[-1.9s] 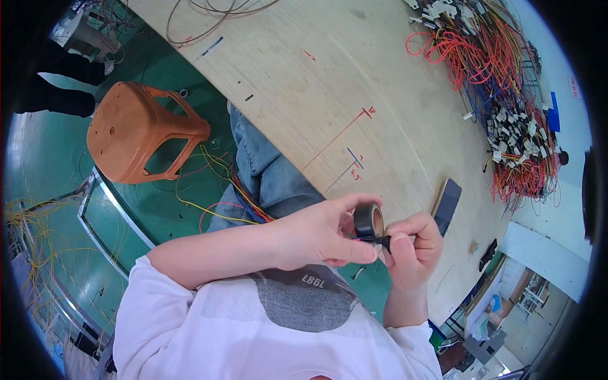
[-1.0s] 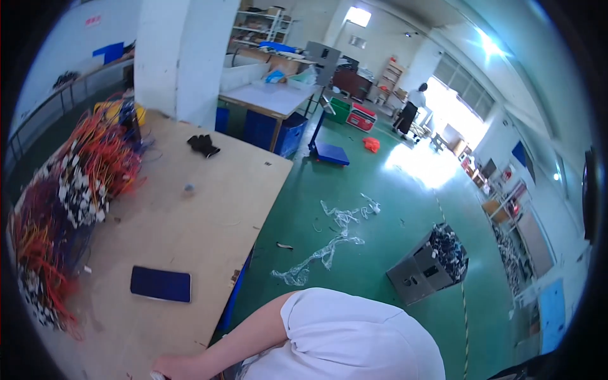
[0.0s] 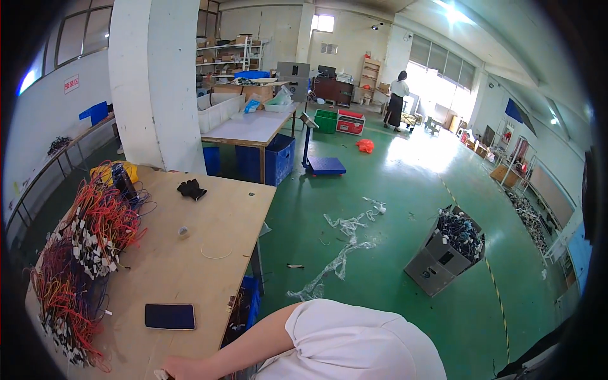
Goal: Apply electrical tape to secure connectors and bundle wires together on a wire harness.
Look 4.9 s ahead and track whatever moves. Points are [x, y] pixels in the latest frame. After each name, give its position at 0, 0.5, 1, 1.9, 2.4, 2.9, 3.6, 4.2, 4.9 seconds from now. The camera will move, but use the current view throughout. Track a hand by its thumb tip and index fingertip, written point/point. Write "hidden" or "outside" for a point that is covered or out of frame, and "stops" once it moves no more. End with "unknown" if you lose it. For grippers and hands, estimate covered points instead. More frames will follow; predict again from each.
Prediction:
multicolored wire harness with white connectors: [161, 374] outside outside outside outside outside outside outside outside

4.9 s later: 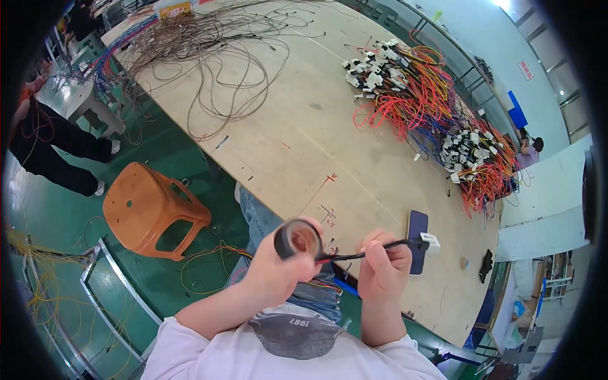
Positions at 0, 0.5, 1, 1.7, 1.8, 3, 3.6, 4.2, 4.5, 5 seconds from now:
black electrical tape roll: [298, 240] [333, 250] [333, 286] [325, 240] [311, 239] [324, 250] [318, 250] [324, 264] [300, 243] [330, 288]
multicolored wire harness with white connectors: [344, 256] [356, 261] [349, 267] [343, 262] [343, 271] [350, 270] [341, 261] [354, 268] [358, 259] [346, 261]
left hand: [310, 249]/[325, 240] [337, 266]/[332, 224] [333, 270]/[332, 266] [326, 249]/[338, 245] [313, 239]/[325, 239] [340, 280]/[339, 241] [333, 278]/[319, 237] [322, 283]/[312, 247] [316, 260]/[308, 225] [318, 282]/[319, 273]
right hand: [372, 248]/[369, 255] [368, 257]/[366, 257] [380, 252]/[377, 258] [350, 263]/[352, 261] [357, 264]/[360, 266] [373, 263]/[372, 267] [365, 248]/[360, 257] [382, 250]/[377, 260] [376, 244]/[373, 254] [361, 255]/[360, 253]

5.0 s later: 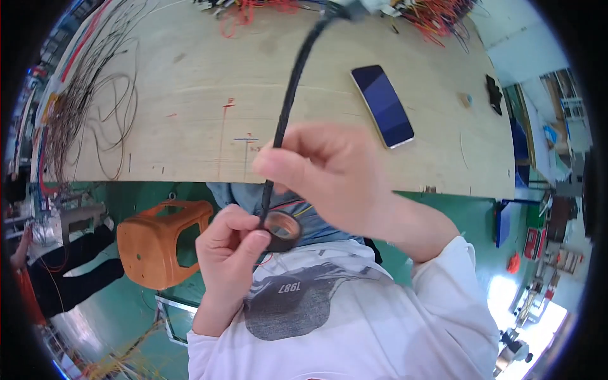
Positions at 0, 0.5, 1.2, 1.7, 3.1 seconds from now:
black electrical tape roll: [281, 231] [346, 234] [379, 235] [366, 213] [282, 119]
multicolored wire harness with white connectors: [267, 195] [325, 219] [322, 207] [324, 218] [112, 295]
left hand: [262, 232]/[255, 223] [303, 246]/[301, 242] [331, 236]/[336, 222] [317, 223]/[321, 208] [46, 286]/[51, 291]
right hand: [263, 184]/[269, 178] [316, 255]/[312, 249] [376, 232]/[375, 235] [355, 217]/[358, 210] [310, 102]/[289, 77]

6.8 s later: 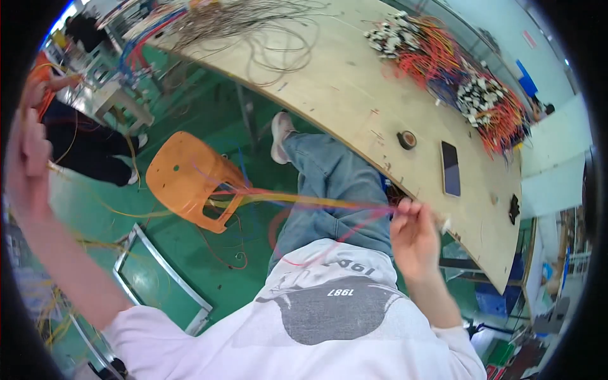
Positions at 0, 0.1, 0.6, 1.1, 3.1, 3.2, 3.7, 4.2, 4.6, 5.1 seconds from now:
black electrical tape roll: [407, 140] [407, 140] [407, 140] [407, 140] [407, 140] [407, 140] [407, 140] [407, 140] [407, 140] [378, 175]
multicolored wire harness with white connectors: [318, 201] [344, 223] [359, 221] [320, 172] [358, 157] [356, 158] [361, 163] [358, 167] [355, 168] [352, 179]
right hand: [433, 202]/[420, 206] [419, 237]/[410, 240] [409, 179]/[378, 188] [330, 185]/[322, 187] [374, 153]/[374, 155] [372, 154]/[371, 157] [378, 159]/[375, 164] [369, 167]/[369, 165] [376, 171]/[372, 154] [386, 187]/[388, 173]

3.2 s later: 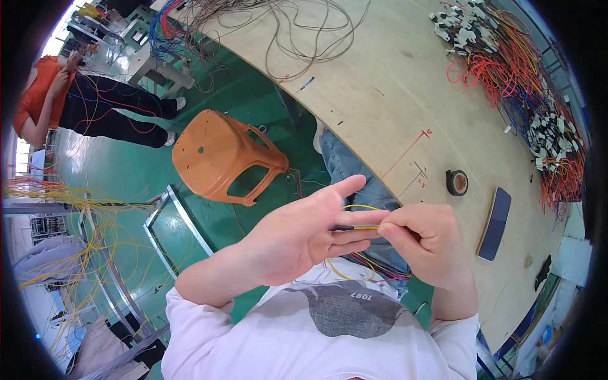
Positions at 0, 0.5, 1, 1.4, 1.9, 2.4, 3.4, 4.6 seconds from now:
black electrical tape roll: [457, 182] [457, 182] [457, 182] [457, 182] [393, 242] [375, 239] [355, 208] hidden
multicolored wire harness with white connectors: [366, 229] [369, 237] [370, 230] [371, 221] [367, 228] [376, 225] [352, 264] [324, 237]
left hand: [332, 184]/[366, 185] [338, 229]/[355, 192] [348, 231]/[360, 213] [356, 228]/[357, 221] [360, 232]/[365, 228] [365, 240]/[373, 226] [361, 234]/[350, 231] [361, 234]/[351, 228]
right hand: [389, 228]/[387, 230] [395, 233]/[390, 237] [385, 233]/[385, 230] [396, 232]/[398, 209] [398, 258]/[409, 239] [376, 256]/[382, 239] [370, 214]/[367, 192] [363, 237]/[355, 234]

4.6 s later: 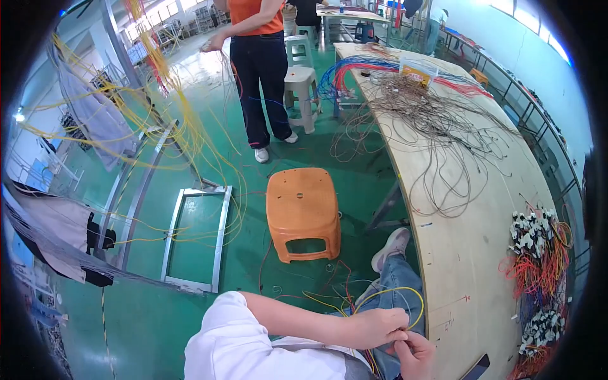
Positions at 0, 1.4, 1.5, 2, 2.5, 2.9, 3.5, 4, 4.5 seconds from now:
multicolored wire harness with white connectors: [375, 328] [353, 361] [371, 378] outside [410, 341] [402, 335] [417, 286] [318, 243] [352, 287]
left hand: [405, 337]/[399, 331] [421, 328]/[432, 328] outside outside [409, 352]/[407, 354] [392, 340]/[402, 338] [428, 298]/[419, 308] [258, 151]/[262, 162] [281, 281]/[292, 285]
right hand: [400, 341]/[396, 336] outside [378, 379]/[362, 378] outside [400, 369]/[399, 358] [456, 327]/[470, 317] [440, 294]/[434, 259] [359, 287]/[363, 303] [386, 295]/[398, 312]

